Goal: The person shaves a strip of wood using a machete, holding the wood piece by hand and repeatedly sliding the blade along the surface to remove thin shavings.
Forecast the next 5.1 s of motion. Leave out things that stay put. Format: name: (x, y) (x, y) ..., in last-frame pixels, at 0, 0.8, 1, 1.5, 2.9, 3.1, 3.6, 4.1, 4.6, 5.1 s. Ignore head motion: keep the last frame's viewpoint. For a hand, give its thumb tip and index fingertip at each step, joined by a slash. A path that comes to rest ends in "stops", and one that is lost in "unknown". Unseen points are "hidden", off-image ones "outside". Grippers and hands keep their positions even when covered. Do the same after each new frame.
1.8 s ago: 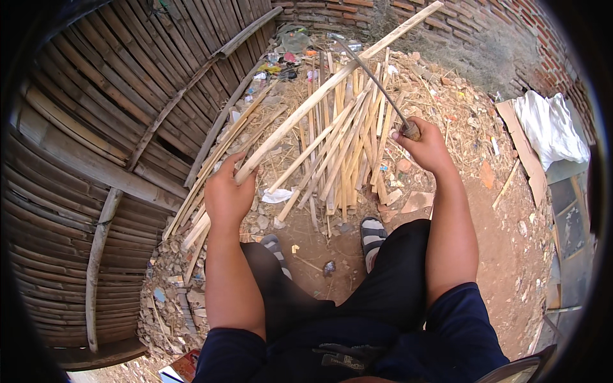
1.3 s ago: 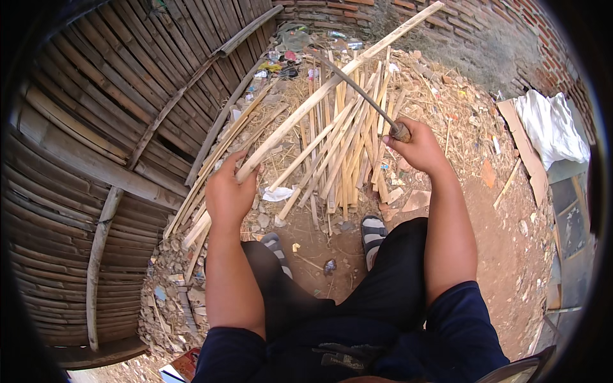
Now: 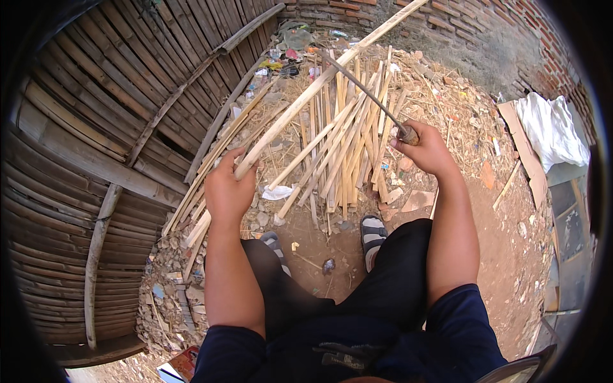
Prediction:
machete with wooden handle: (369, 94) (326, 142) (367, 91) (354, 105) (338, 131) (364, 96) (361, 104) (342, 119) (341, 128) (340, 129)
right hand: (389, 146)/(398, 138) (375, 164)/(382, 153) (389, 143)/(397, 133) (385, 149)/(392, 137) (383, 163)/(389, 150) (389, 146)/(397, 137) (388, 148)/(395, 138) (381, 156)/(388, 143) (384, 159)/(391, 148) (384, 160)/(389, 144)

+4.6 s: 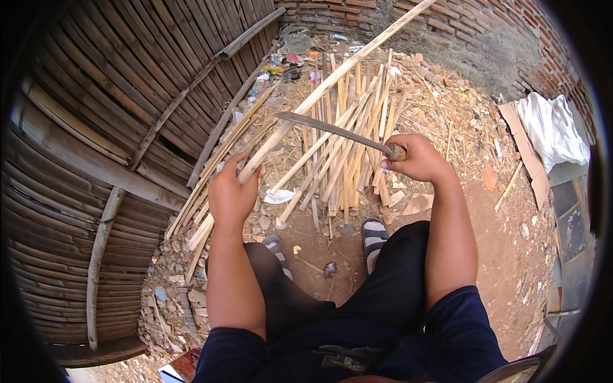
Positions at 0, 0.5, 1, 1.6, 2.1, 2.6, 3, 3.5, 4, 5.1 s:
machete with wooden handle: (342, 132) (340, 132) (333, 142) (330, 145) (343, 123) (368, 98) (342, 117) (327, 146) (333, 140) (371, 93)
long pale wooden strip: (306, 105) (303, 105) (306, 106) (308, 109) (306, 107) (307, 109) (306, 108) (311, 114) (312, 112) (315, 117)
right hand: (384, 163)/(391, 151) (385, 164)/(390, 147) (381, 168)/(385, 153) (379, 168)/(385, 155) (383, 160)/(390, 150) (391, 146)/(397, 137) (381, 155)/(387, 143) (376, 167)/(381, 153) (378, 168)/(383, 153) (392, 148)/(400, 139)

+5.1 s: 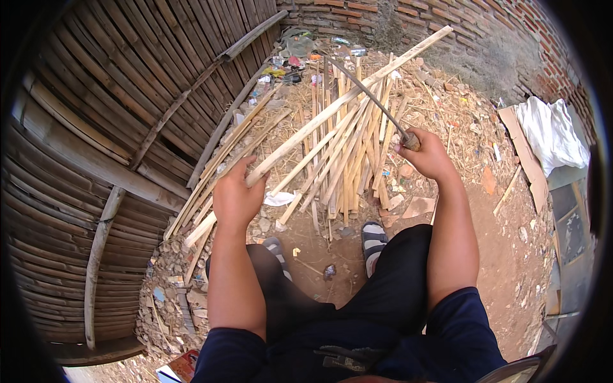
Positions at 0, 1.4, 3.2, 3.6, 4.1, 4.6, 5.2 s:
machete with wooden handle: (372, 97) (331, 145) (377, 96) (328, 140) (328, 153) (330, 141) (306, 157)
right hand: (392, 152)/(400, 143) (377, 170)/(382, 157) (390, 143)/(399, 136) (369, 168)/(376, 155) (374, 178)/(380, 165) (371, 170)/(378, 156) (356, 166)/(357, 160)

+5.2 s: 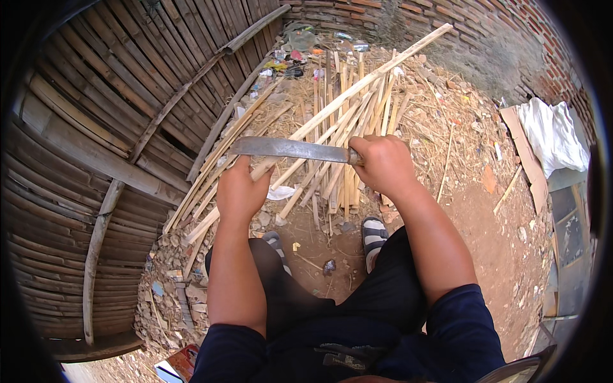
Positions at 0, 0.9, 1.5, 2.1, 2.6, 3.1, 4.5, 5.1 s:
machete with wooden handle: (308, 150) (296, 155) (291, 157) (286, 162) (300, 146) (314, 134) (365, 194) (408, 260)
long pale wooden strip: (321, 116) (313, 109) (304, 107) (303, 106) (297, 106) (315, 111) (316, 197) (336, 265)
left hand: (269, 172)/(252, 162) (266, 169)/(248, 165) (263, 165)/(257, 157) (264, 168)/(247, 149) (263, 166)/(242, 149) (263, 169)/(243, 149) (197, 309)/(187, 294) (220, 319)/(213, 306)
right hand: (358, 160)/(360, 154) (349, 160)/(348, 156) (344, 165)/(343, 158) (341, 166)/(339, 160) (350, 159)/(351, 149) (361, 157)/(365, 145) (405, 229)/(413, 217) (431, 282)/(441, 272)

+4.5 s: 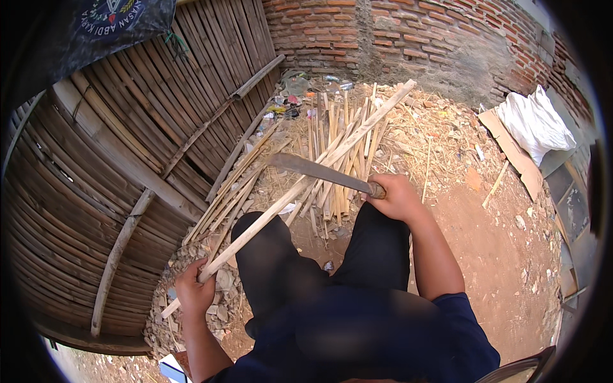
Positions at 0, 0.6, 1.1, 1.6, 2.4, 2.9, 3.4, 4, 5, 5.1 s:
machete with wooden handle: (330, 175) (376, 225) (383, 219) (391, 208) (372, 226) (362, 232) (358, 241) (361, 233) (446, 177) (441, 179)
long pale wooden strip: (301, 186) (316, 228) (328, 232) (326, 231) (339, 230) (345, 227) (348, 226) (347, 222) (335, 247) (332, 243)
left hand: (210, 274)/(204, 260) (227, 278)/(224, 264) (245, 267)/(244, 250) (244, 272)/(241, 259) (238, 273)/(237, 259) (234, 278)/(234, 264) (234, 277)/(233, 264) (232, 277)/(226, 263) (262, 283)/(247, 267) (262, 282)/(247, 266)
right hand: (364, 197)/(370, 188) (400, 243)/(407, 233) (404, 240)/(412, 233) (407, 241)/(415, 231) (399, 246)/(405, 238) (396, 246)/(401, 238) (398, 251)/(403, 243) (402, 245)/(403, 235) (414, 217)/(416, 211) (411, 220)/(413, 213)

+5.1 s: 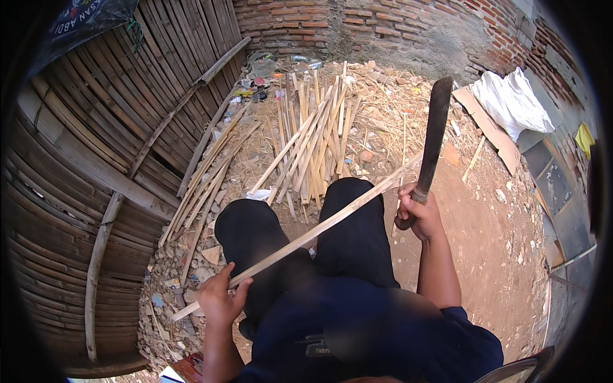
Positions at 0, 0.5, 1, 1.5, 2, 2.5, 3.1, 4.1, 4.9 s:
machete with wooden handle: (430, 155) (442, 152) (411, 141) (318, 206) (295, 230) (276, 243) (280, 265) (315, 239) (341, 188)
long pale wooden strip: (318, 230) (324, 240) (347, 230) (340, 198) (318, 191) (305, 194) (309, 200) (344, 210) (327, 200)
left hand: (249, 280)/(230, 265) (259, 284)/(238, 264) (272, 288)/(262, 272) (278, 285)/(269, 273) (278, 284)/(266, 272) (275, 277)/(265, 270) (276, 285)/(265, 281) (273, 298)/(265, 293) (261, 297)/(255, 294)
right hand: (401, 200)/(403, 192) (401, 201)/(399, 192) (390, 188)/(396, 178) (366, 225)/(361, 204) (350, 232)/(344, 220) (328, 234)/(327, 223) (330, 241)/(324, 233) (357, 237)/(360, 227) (374, 219)/(378, 209)

